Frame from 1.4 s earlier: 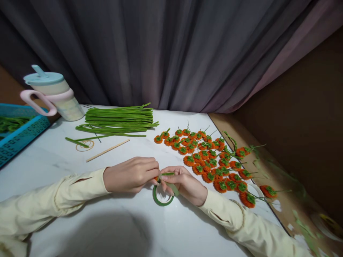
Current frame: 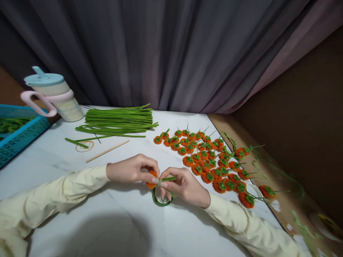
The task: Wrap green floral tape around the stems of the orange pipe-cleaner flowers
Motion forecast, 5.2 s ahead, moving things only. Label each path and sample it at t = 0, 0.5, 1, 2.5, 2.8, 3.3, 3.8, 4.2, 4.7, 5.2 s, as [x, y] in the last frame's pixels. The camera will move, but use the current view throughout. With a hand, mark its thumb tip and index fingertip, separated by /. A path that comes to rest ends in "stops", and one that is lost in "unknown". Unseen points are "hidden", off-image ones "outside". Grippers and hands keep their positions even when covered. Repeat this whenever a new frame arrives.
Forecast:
left hand: [161, 181]/[156, 182] [162, 178]/[156, 180] [162, 174]/[157, 179] [161, 180]/[158, 183] [161, 177]/[156, 180] [158, 181]/[159, 183] [158, 178]/[159, 181] [160, 178]/[158, 184] [155, 180]/[161, 183] [163, 177]/[158, 180]
right hand: [160, 183]/[160, 186] [167, 180]/[161, 181] [163, 184]/[159, 175] [160, 177]/[165, 169] [170, 156]/[166, 165] [162, 172]/[162, 183] [161, 178]/[162, 179] [162, 181]/[164, 184] [163, 181]/[165, 182] [167, 181]/[160, 183]

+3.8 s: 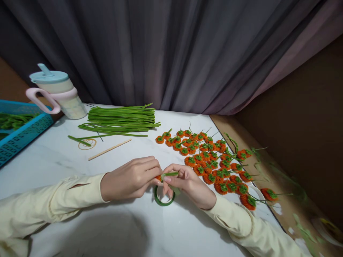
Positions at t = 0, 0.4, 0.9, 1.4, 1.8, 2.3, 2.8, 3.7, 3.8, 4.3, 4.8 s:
orange pipe-cleaner flower with green stem: [160, 177] [159, 178] [161, 181] [157, 180] [157, 179] [164, 176] [164, 174] [161, 177] [161, 176] [158, 177] [154, 150]
left hand: [161, 178]/[161, 181] [163, 178]/[160, 184] [158, 180]/[163, 183] [166, 177]/[160, 180] [166, 174]/[156, 180] [162, 177]/[163, 177] [161, 177]/[160, 179] [161, 178]/[165, 180] [162, 178]/[163, 181] [164, 174]/[158, 186] [156, 148]/[154, 153]
right hand: [164, 178]/[164, 179] [165, 181]/[167, 184] [166, 181]/[167, 183] [169, 182]/[162, 183] [169, 185]/[163, 184] [163, 177]/[163, 180] [162, 177]/[163, 181] [167, 176]/[170, 179] [167, 179]/[169, 180] [170, 182]/[163, 180] [167, 171]/[163, 171]

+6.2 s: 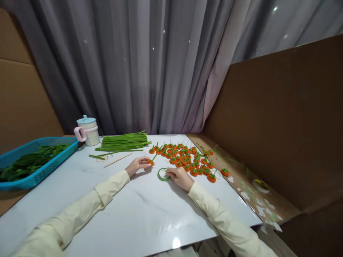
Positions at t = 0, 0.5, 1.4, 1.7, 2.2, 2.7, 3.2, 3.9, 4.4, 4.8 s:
orange pipe-cleaner flower with green stem: [151, 162] [147, 191] [147, 186] stops
left hand: [152, 166]/[152, 163] [144, 192]/[150, 187] [141, 187]/[150, 183] [141, 186]/[149, 183] [141, 187]/[150, 184] [141, 188]/[150, 184] [140, 186]/[150, 183] [141, 186]/[150, 182] [143, 191]/[150, 182] [141, 187]/[149, 181]
right hand: [168, 174]/[165, 178] [150, 186]/[151, 188] [149, 182]/[151, 182] [149, 183]/[150, 182] [150, 184]/[151, 184] [149, 185]/[151, 184] [150, 182]/[151, 183] stops

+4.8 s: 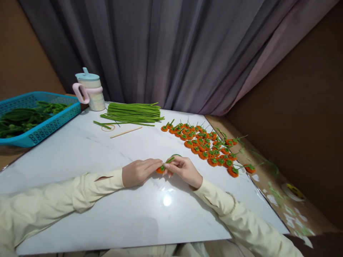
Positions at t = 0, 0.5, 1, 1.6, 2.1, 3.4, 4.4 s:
orange pipe-cleaner flower with green stem: [161, 169] [162, 168] [161, 168] [161, 168] [162, 169] [160, 173] [160, 157]
left hand: [153, 169]/[164, 164] [153, 170]/[164, 164] [154, 167]/[163, 163] [154, 169]/[164, 164] [150, 168]/[166, 163] [154, 173]/[165, 172] [159, 157]/[161, 155]
right hand: [165, 165]/[166, 168] [165, 164]/[167, 167] [166, 166]/[166, 166] [166, 166]/[166, 167] [165, 165]/[166, 167] [166, 173]/[166, 169] [165, 161]/[165, 154]

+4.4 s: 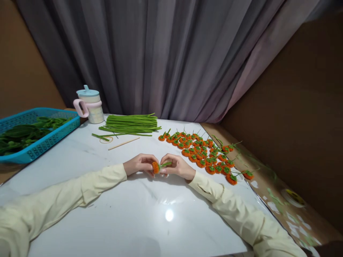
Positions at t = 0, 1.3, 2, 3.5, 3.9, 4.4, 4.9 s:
right hand: [161, 172]/[162, 165] [163, 173]/[158, 173] [161, 166]/[161, 166] [162, 165]/[162, 157] [163, 166]/[162, 157] [162, 164]/[163, 166] [162, 163]/[163, 166]

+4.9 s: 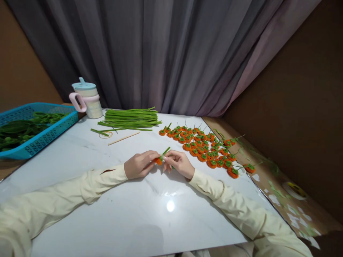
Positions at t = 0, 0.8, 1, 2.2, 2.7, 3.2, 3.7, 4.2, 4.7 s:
right hand: [163, 157]/[164, 160] [163, 157]/[165, 157] [164, 157]/[165, 158] [164, 158]/[164, 153] [164, 160]/[164, 156] stops

